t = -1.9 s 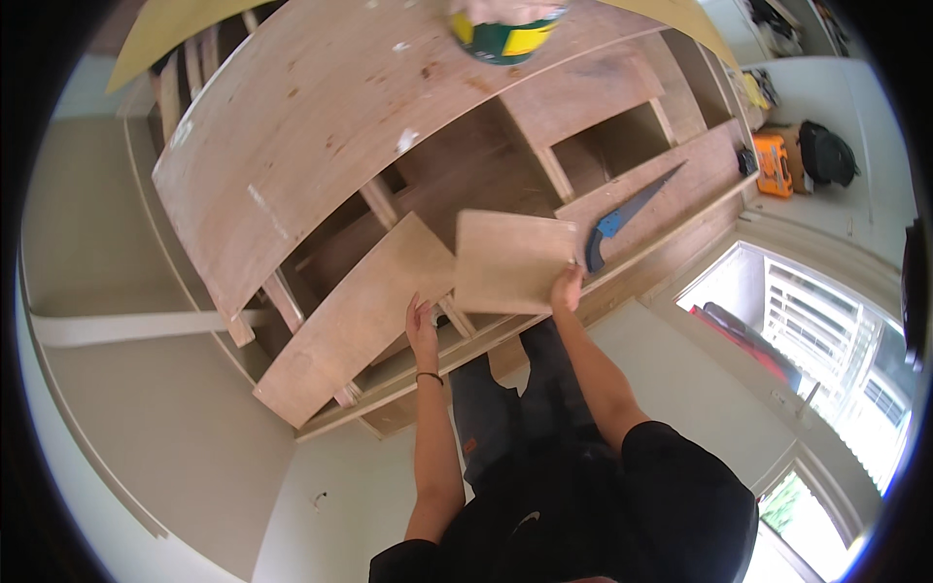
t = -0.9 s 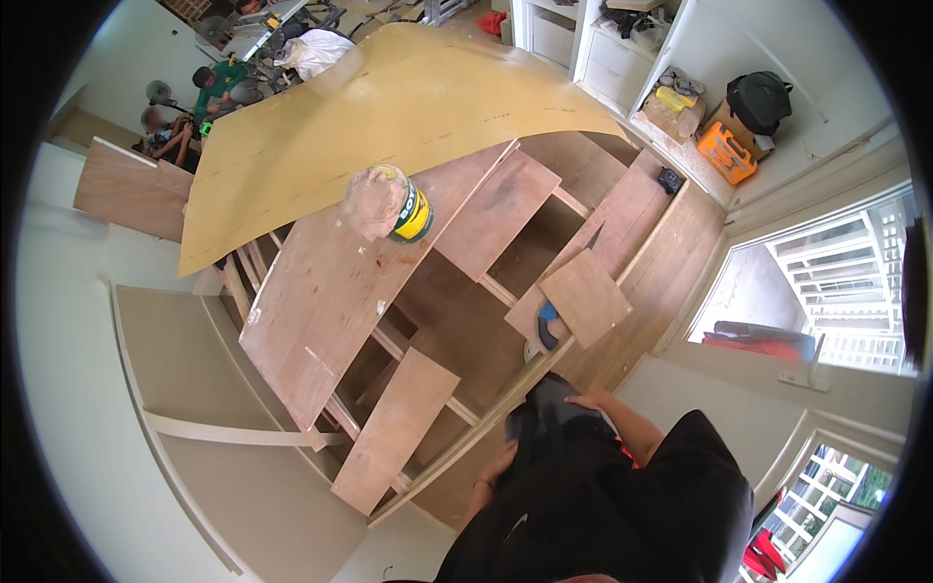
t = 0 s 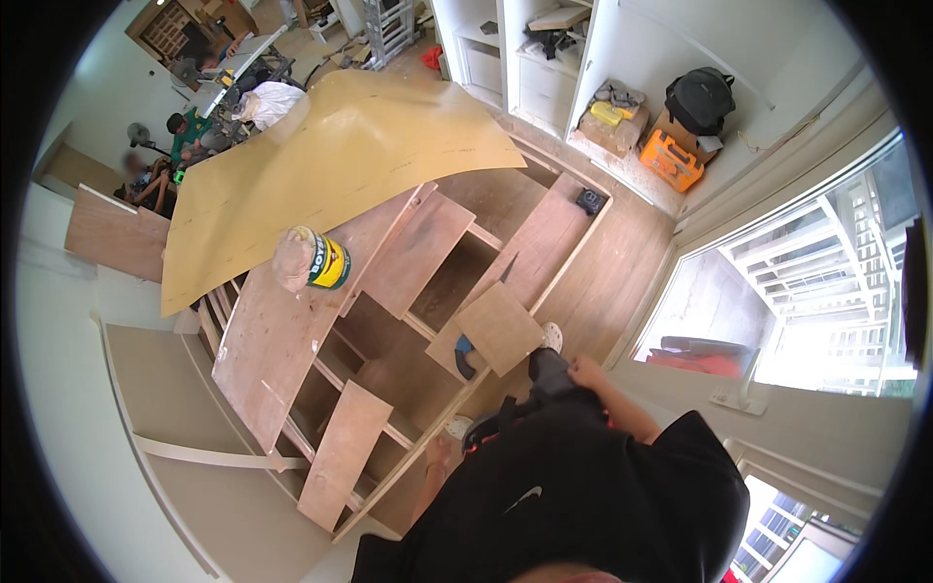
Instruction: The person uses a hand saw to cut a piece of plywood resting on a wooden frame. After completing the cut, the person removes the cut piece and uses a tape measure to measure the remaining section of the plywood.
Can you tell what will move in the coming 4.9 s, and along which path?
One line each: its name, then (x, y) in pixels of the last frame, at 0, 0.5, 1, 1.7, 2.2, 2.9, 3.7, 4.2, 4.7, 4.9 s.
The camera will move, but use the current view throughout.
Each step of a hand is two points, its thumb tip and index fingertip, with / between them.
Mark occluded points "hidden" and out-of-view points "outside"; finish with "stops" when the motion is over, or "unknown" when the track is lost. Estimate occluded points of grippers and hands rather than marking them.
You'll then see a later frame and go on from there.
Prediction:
black tape measure with green blade: (590, 201) (590, 201) (590, 201) (590, 201) (590, 201) (581, 207) (479, 464) (464, 467) (421, 499) (411, 512)
left hand: (451, 439)/(446, 440) (481, 370)/(481, 382) (473, 423)/(467, 433) (476, 416)/(478, 419) (507, 386)/(508, 393) (547, 386)/(548, 394) (478, 462)/(486, 442) (485, 460)/(464, 461) (450, 497)/(429, 490) (439, 511)/(419, 501)
right hand: (568, 370)/(573, 365) (602, 315)/(605, 314) (574, 346)/(575, 342) (594, 347)/(593, 342) (586, 266)/(589, 255) (583, 227)/(586, 207) (486, 443)/(481, 441) (472, 441)/(473, 443) (443, 478)/(439, 475) (427, 474)/(424, 468)

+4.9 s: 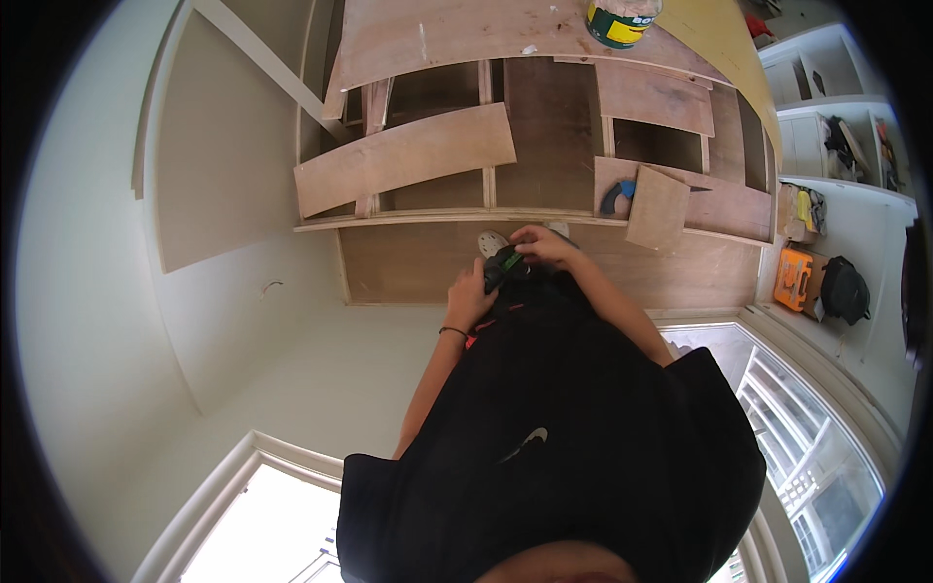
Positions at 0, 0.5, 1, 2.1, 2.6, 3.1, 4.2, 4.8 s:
black tape measure with green blade: (493, 273) (433, 239) (429, 161) (420, 126) (411, 131) (410, 134) (418, 125) (411, 121)
marking pen: hidden hidden hidden hidden hidden (647, 529) (549, 196) (475, 131)
left hand: (494, 292)/(485, 264) (430, 262)/(442, 238) (419, 193)/(434, 171) (403, 147)/(421, 134) (395, 148)/(413, 135) (395, 146)/(411, 135) (415, 146)/(426, 137) (417, 146)/(431, 135)
right hand: (516, 249)/(514, 240) (568, 176)/(569, 171) (523, 155)/(523, 152) (527, 151)/(535, 148) (632, 301)/(648, 302) (643, 522)/(646, 541) (553, 209)/(559, 206) (471, 131)/(477, 131)

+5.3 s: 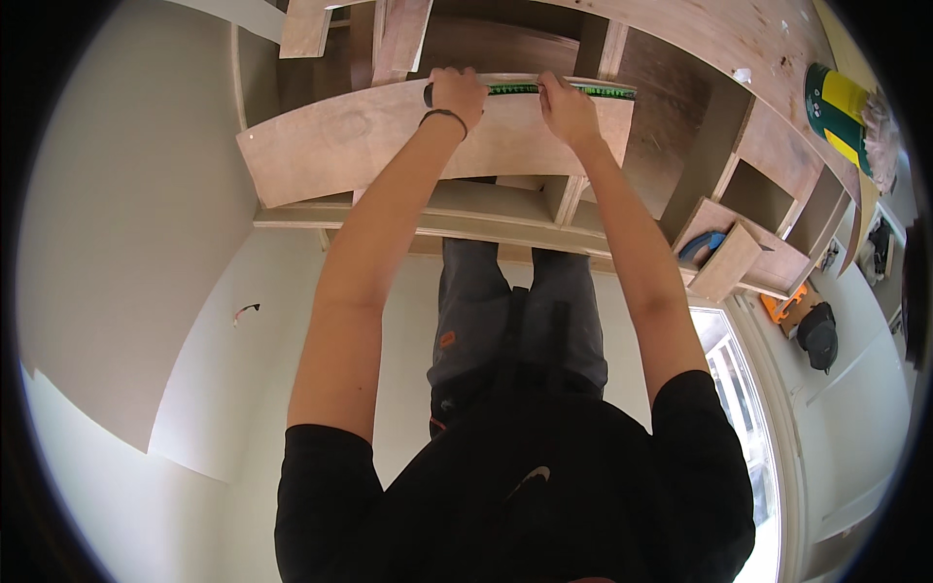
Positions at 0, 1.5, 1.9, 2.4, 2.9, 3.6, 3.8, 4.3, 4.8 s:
black tape measure with green blade: (440, 95) (485, 90) (481, 89) (481, 87) (480, 88) (485, 90) stops
marking pen: (542, 87) (508, 77) (503, 77) (503, 73) (518, 60) (508, 78) stops
left hand: (463, 105)/(481, 91) (452, 90)/(469, 86) (446, 90)/(484, 84) (462, 91)/(466, 83) (446, 86)/(474, 86) (452, 90)/(472, 84) (467, 92)/(469, 87) (470, 89)/(472, 85) (457, 91)/(474, 84)
right hand: (541, 92)/(545, 84) (517, 74)/(514, 72) (517, 77)/(515, 75) (518, 80)/(517, 79) (518, 60)/(520, 55) (516, 78)/(517, 76) stops

